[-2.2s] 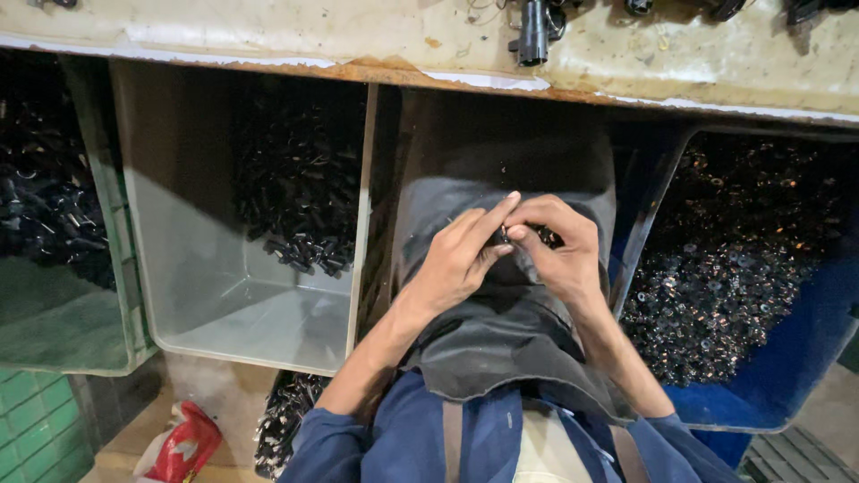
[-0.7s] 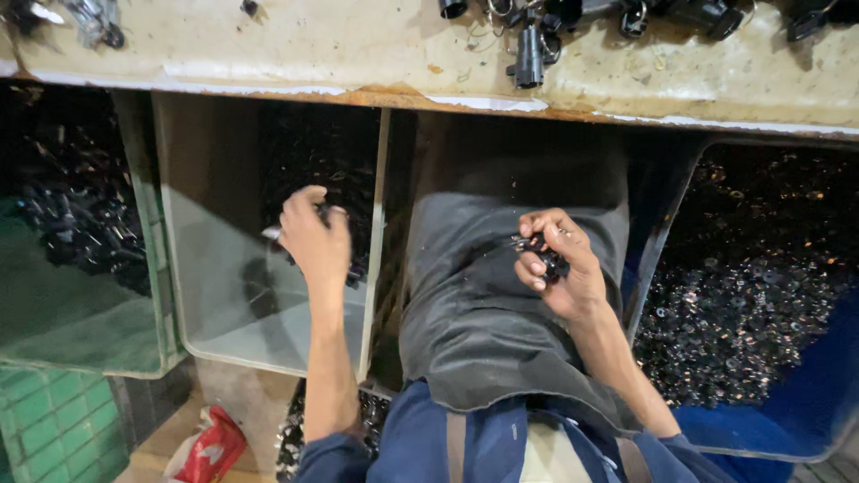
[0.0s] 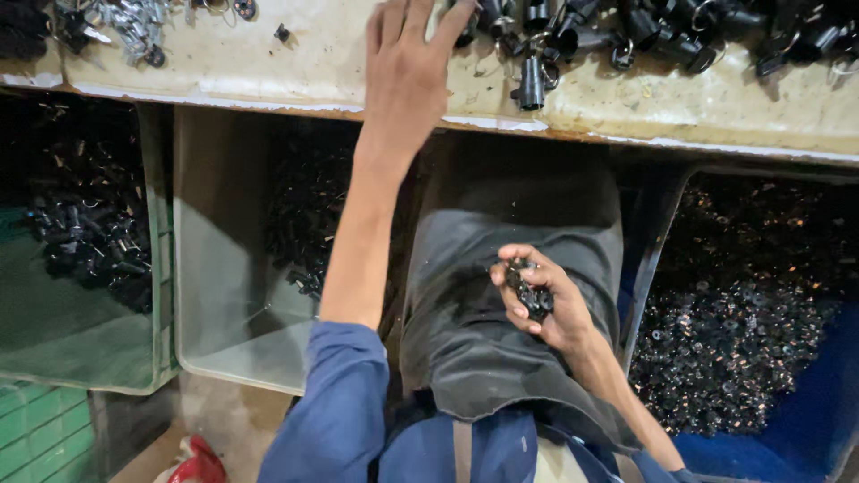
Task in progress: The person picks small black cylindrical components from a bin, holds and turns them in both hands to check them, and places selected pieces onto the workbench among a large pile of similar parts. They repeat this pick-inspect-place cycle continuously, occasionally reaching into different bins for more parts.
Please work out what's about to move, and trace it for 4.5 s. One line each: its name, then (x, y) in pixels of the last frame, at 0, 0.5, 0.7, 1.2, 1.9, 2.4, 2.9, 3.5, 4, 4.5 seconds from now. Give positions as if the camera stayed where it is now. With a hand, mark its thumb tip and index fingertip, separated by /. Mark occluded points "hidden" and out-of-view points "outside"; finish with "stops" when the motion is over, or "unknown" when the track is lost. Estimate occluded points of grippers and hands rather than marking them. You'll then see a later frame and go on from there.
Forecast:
handful of small black and copper caps: (529, 290) (565, 275) (559, 277) (546, 274) (556, 275) (567, 271) (570, 269) (577, 258) (554, 260) (564, 263)
black lock barrel with keys: (460, 27) (466, 217) (500, 254) (500, 268) hidden hidden hidden hidden hidden hidden
black lock barrel with keys: hidden hidden hidden hidden (477, 7) (477, 7) (477, 7) (477, 7) outside (475, 199)
left hand: (441, 39)/outside (502, 220)/(490, 183) (516, 267)/(518, 221) (512, 276)/(515, 230) (497, 105)/(502, 54) (463, 114)/(467, 57) (480, 126)/(499, 69) unknown
right hand: (531, 273)/(508, 259) (573, 267)/(565, 239) (546, 276)/(551, 253) (515, 263)/(517, 253) (558, 247)/(544, 243) (569, 242)/(557, 238) (575, 239)/(561, 234) (587, 227)/(573, 218) (560, 241)/(548, 212) (566, 260)/(560, 237)

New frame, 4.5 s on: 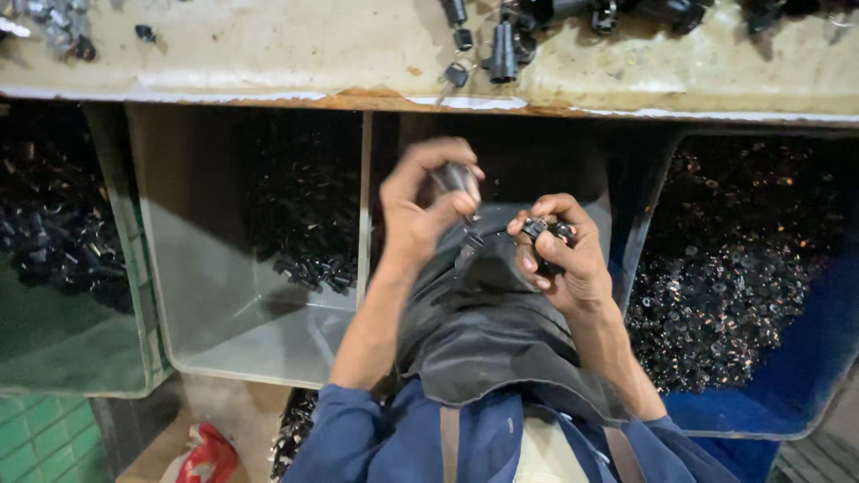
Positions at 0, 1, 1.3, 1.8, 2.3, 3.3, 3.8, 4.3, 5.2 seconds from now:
handful of small black and copper caps: (548, 243) (547, 265) (532, 260) (544, 239) (544, 250) (563, 261) (543, 253) (547, 255) (573, 264)
black lock barrel with keys: (452, 181) (499, 249) (489, 246) hidden hidden hidden hidden hidden hidden
black lock barrel with keys: (454, 9) (454, 9) (454, 9) (454, 9) (471, 89) (504, 244) (331, 183) hidden hidden
black lock barrel with keys: (503, 54) (503, 54) (503, 54) (503, 54) (503, 54) (503, 54) (503, 54) (476, 44) (513, 252)
left hand: (477, 205)/(453, 151) (496, 257)/(510, 217) (495, 252)/(503, 202) (341, 187)/(351, 191) outside (514, 254)/(530, 191) (351, 175)/(349, 174) (494, 59)/(461, 28) (522, 265)/(540, 203)
right hand: (550, 240)/(543, 215) (505, 256)/(521, 239) (499, 241)/(507, 231) (552, 207)/(536, 190) (556, 218)/(528, 202) (517, 245)/(522, 228) (546, 217)/(529, 202) (559, 221)/(528, 212) (528, 246)/(536, 236)

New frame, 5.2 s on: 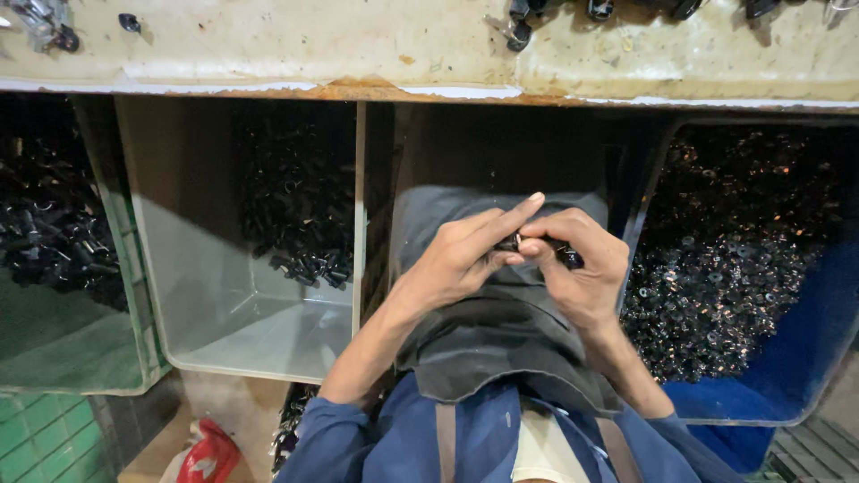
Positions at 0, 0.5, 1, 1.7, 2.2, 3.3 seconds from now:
handful of small black and copper caps: (568, 255) (517, 259) (545, 261) (556, 260) (549, 250) (573, 226)
black lock barrel with keys: hidden outside (528, 112) (512, 247) (499, 240) hidden
left hand: (517, 256)/(534, 193) (318, 181)/(326, 180) unknown
right hand: (523, 237)/(531, 227) (518, 224)/(502, 221) (528, 247)/(522, 234) (526, 248)/(540, 234) (517, 233)/(520, 228) (593, 208)/(572, 187)

